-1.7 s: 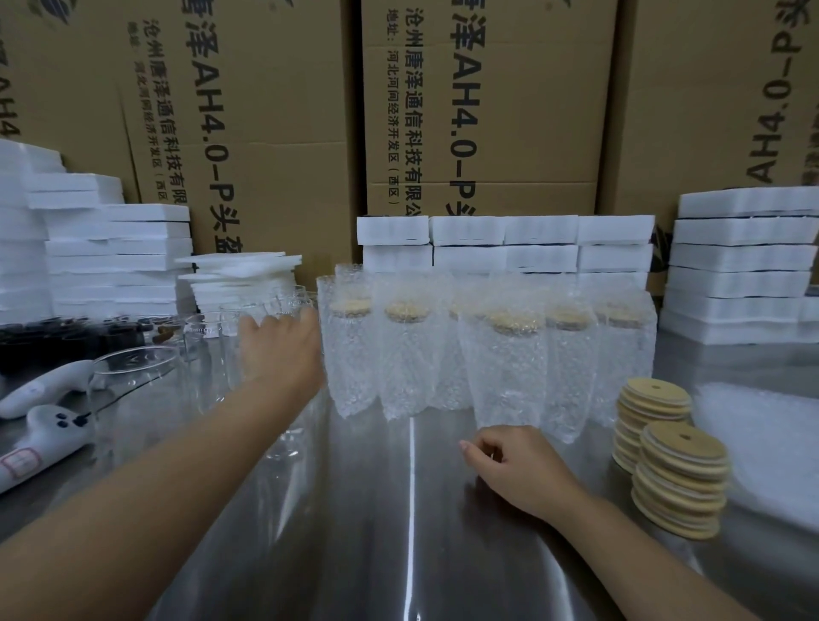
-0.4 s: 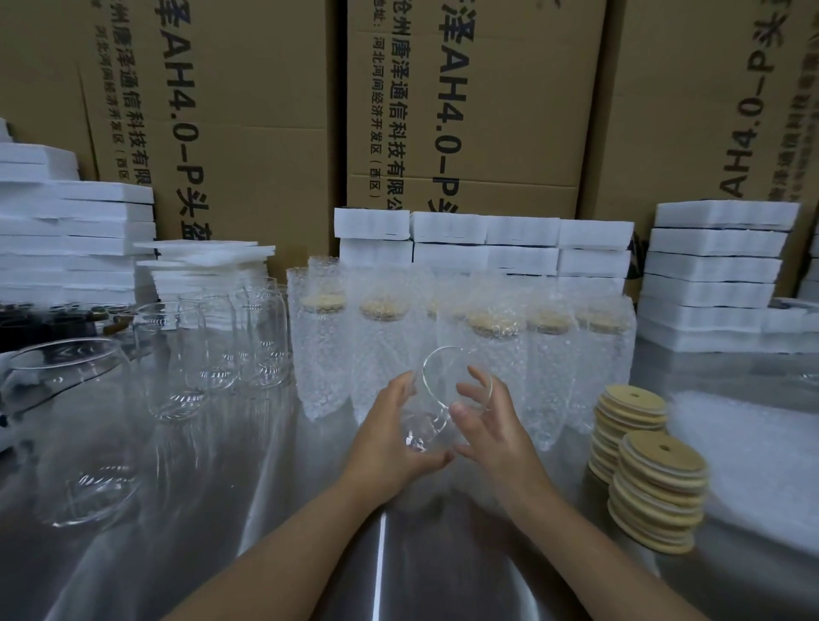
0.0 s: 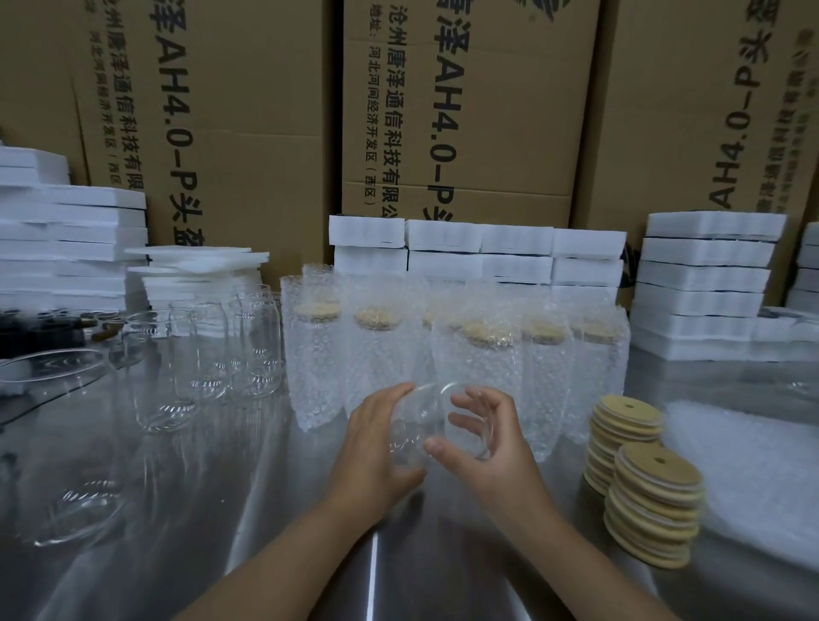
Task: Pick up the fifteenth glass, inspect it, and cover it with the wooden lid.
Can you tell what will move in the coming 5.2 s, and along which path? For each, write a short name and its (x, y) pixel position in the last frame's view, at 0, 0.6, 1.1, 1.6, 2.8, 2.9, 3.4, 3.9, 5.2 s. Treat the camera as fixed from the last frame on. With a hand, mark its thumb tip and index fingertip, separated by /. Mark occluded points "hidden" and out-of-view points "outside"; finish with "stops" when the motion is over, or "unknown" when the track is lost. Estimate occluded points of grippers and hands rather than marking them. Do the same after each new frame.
clear drinking glass: (439, 423) (436, 436) (441, 446) (430, 427) (408, 385) (404, 399) (429, 424) (448, 444) (448, 445)
left hand: (429, 459)/(417, 387) (420, 465)/(429, 398) (428, 471)/(434, 397) (414, 461)/(407, 385) (455, 436)/(395, 373) (453, 427)/(380, 367) (394, 387)/(439, 424) (425, 398)/(481, 435) (412, 398)/(472, 434)
right hand: (424, 449)/(457, 391) (427, 449)/(469, 412) (471, 403)/(471, 420) (479, 398)/(458, 398) (435, 433)/(451, 388) (440, 427)/(443, 387) (401, 477)/(442, 381) (425, 453)/(448, 394) (430, 432)/(442, 389)

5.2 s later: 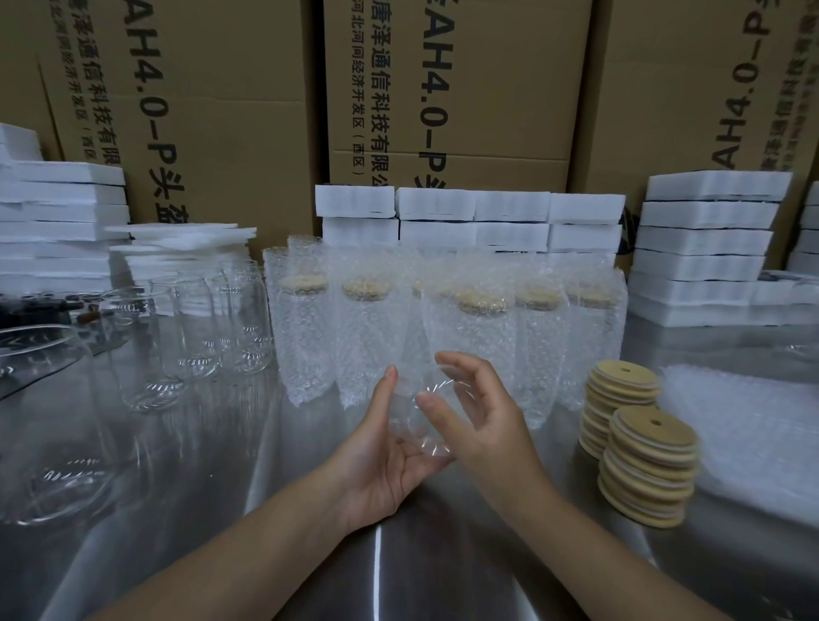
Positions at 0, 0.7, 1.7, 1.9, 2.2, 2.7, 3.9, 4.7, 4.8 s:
clear drinking glass: (439, 414) (409, 394) (463, 405) (501, 379) (501, 387) (500, 384) (426, 387) (432, 371) (441, 379)
round wooden lid: (626, 374) (626, 374) (626, 374) (626, 374) (626, 374) (626, 374) (626, 374) (576, 302) (549, 308)
left hand: (401, 367)/(464, 403) (421, 371)/(403, 349) (477, 428)/(440, 359) (498, 465)/(453, 387) (488, 459)/(454, 400) (448, 402)/(477, 404) (461, 432)/(411, 352) (447, 430)/(402, 348) (448, 437)/(412, 353)
right hand: (418, 400)/(431, 357) (423, 390)/(431, 346) (453, 372)/(499, 328) (517, 343)/(550, 337) (496, 346)/(539, 332) (494, 347)/(511, 338) (496, 323)/(493, 307) (539, 310)/(609, 257) (512, 327)/(577, 256)

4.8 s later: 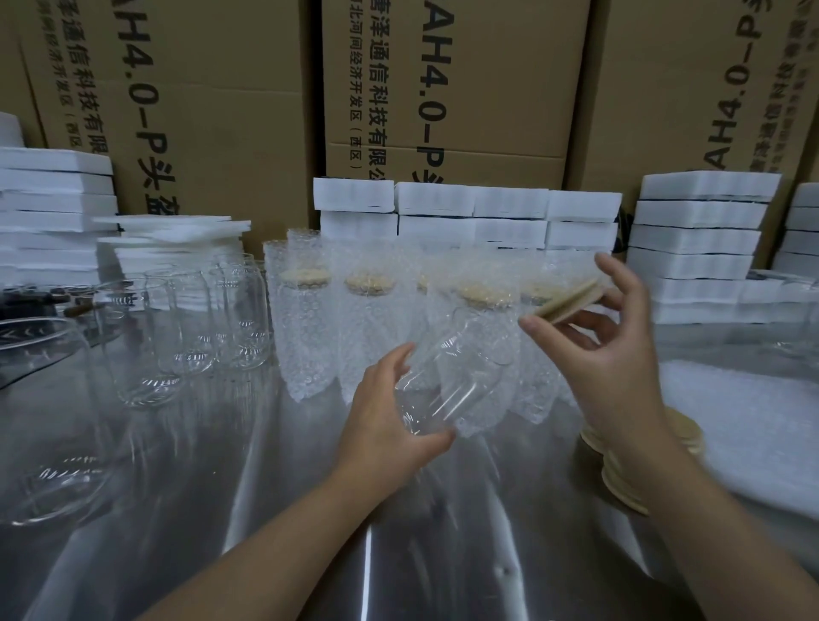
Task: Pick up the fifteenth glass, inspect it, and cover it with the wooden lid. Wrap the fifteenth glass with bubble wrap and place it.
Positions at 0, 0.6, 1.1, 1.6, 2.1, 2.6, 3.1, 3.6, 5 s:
clear drinking glass: (448, 374) (463, 384) (462, 392) (464, 396) (461, 397) (458, 389) (438, 366) (426, 356) (363, 328)
round wooden lid: (568, 302) (511, 343) (503, 348) (502, 351) (504, 357) (497, 343) (456, 307) (435, 294) (357, 254)
bubble wrap pouch: (749, 420) (749, 420) (749, 420) (749, 420) (749, 420) (749, 420) (787, 431) (728, 320) (486, 497)
left hand: (454, 432)/(419, 348) (465, 445)/(432, 348) (466, 459)/(434, 354) (470, 463)/(443, 363) (469, 459)/(437, 356) (477, 444)/(437, 356) (469, 426)/(412, 342) (465, 413)/(400, 328) (418, 364)/(339, 303)
right hand: (527, 322)/(590, 251) (491, 353)/(500, 298) (510, 360)/(497, 307) (504, 364)/(492, 313) (490, 360)/(493, 315) (493, 346)/(490, 288) (699, 427)/(716, 423) (731, 279)/(735, 290) (391, 498)/(401, 496)

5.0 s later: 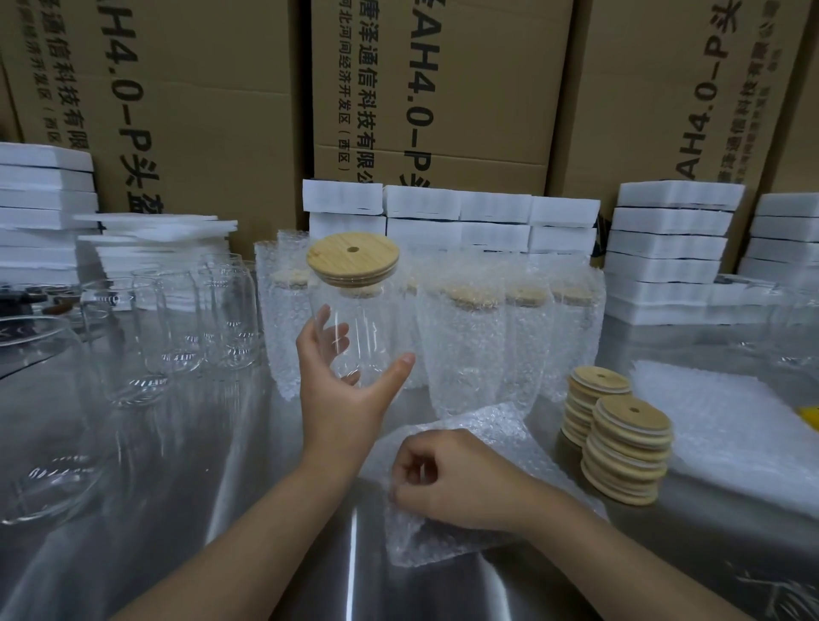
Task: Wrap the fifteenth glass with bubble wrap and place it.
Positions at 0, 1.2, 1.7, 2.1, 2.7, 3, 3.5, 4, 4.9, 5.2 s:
clear drinking glass: (357, 327) (316, 307) (344, 318) (375, 332) (382, 346) (408, 360) (435, 366) (454, 358) (412, 370) (376, 376)
round wooden lid: (352, 256) (291, 224) (324, 236) (349, 250) (371, 268) (401, 275) (462, 289) (472, 277) (412, 287) (343, 295)
bubble wrap pouch: (473, 487) (486, 498) (494, 488) (468, 491) (478, 479) (466, 461) (465, 452) (463, 434) (419, 427) (396, 427)
left hand: (410, 361)/(333, 303) (383, 317)/(299, 281) (391, 333)/(333, 292) (408, 354)/(376, 315) (422, 362)/(379, 325) (428, 347)/(396, 322) (391, 344)/(410, 338) (383, 386)/(403, 383) (452, 403)/(373, 307) (398, 341)/(329, 303)
right hand: (383, 489)/(393, 487) (348, 446)/(383, 465) (356, 463)/(388, 473) (411, 424)/(397, 441) (444, 383)/(436, 398) (444, 341)/(427, 365) (421, 348)/(455, 327) (428, 338)/(474, 317) (431, 342)/(435, 316) (389, 378)/(400, 338)

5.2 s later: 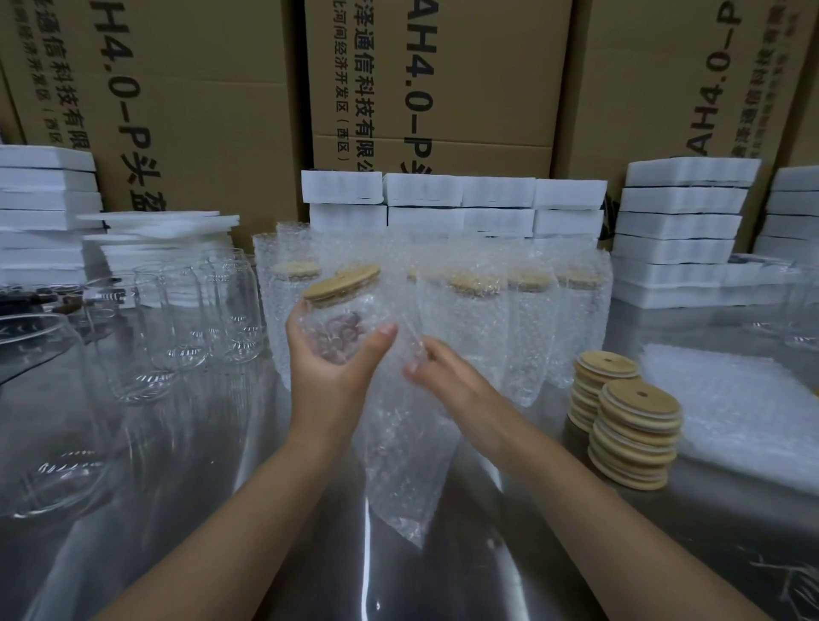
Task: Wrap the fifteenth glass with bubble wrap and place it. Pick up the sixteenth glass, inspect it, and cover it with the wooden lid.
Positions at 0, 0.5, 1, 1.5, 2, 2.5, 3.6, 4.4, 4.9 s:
clear drinking glass: (374, 365) (430, 330) (443, 346) (437, 352) (370, 347) (414, 348) (404, 321) stops
round wooden lid: (340, 284) (435, 249) (455, 264) (447, 272) (369, 284) (409, 286) stops
bubble wrap pouch: (397, 416) (423, 349) (440, 336) (437, 337) (368, 329) (413, 331) (404, 306) stops
clear drinking glass: (42, 416) (42, 416) (42, 416) (42, 416) (42, 416) (42, 416) (43, 413) (411, 373) (416, 374)
left hand: (396, 330)/(328, 293) (409, 369)/(358, 287) (465, 427)/(404, 321) (465, 414)/(398, 320) (407, 376)/(313, 314) (444, 366)/(356, 311) (129, 353)/(32, 333) (451, 371)/(460, 325) (446, 407)/(391, 317)
right hand: (388, 367)/(400, 327) (387, 374)/(452, 300) (407, 361)/(469, 288) (402, 353)/(473, 279) (509, 301)/(495, 294) (490, 308)/(485, 296) (443, 342)/(433, 347) (383, 409)/(431, 313) (379, 399)/(440, 326)

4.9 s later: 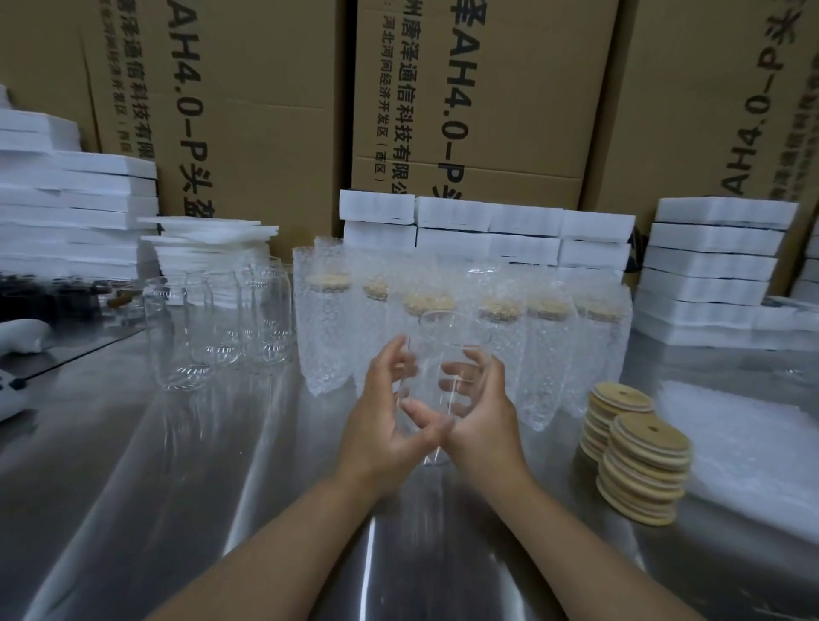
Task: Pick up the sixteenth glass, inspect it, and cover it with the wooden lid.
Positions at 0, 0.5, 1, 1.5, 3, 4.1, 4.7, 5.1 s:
clear drinking glass: (433, 388) (448, 384) (443, 380) (449, 378) (435, 368) (467, 384) (472, 391) (472, 393)
round wooden lid: (622, 396) (622, 396) (622, 396) (622, 396) (622, 396) (596, 351) (500, 339) (494, 344)
left hand: (458, 421)/(413, 333) (474, 458)/(436, 345) (455, 451)/(433, 358) (450, 440)/(430, 345) (459, 424)/(412, 338) (495, 456)/(450, 367) (491, 464)/(452, 373) (492, 467)/(453, 374)
right hand: (397, 408)/(458, 345) (426, 385)/(457, 348) (432, 377)/(452, 332) (425, 382)/(455, 332) (468, 342)/(464, 309) (569, 352)/(612, 325) (496, 364)/(524, 348) (487, 371)/(511, 349)

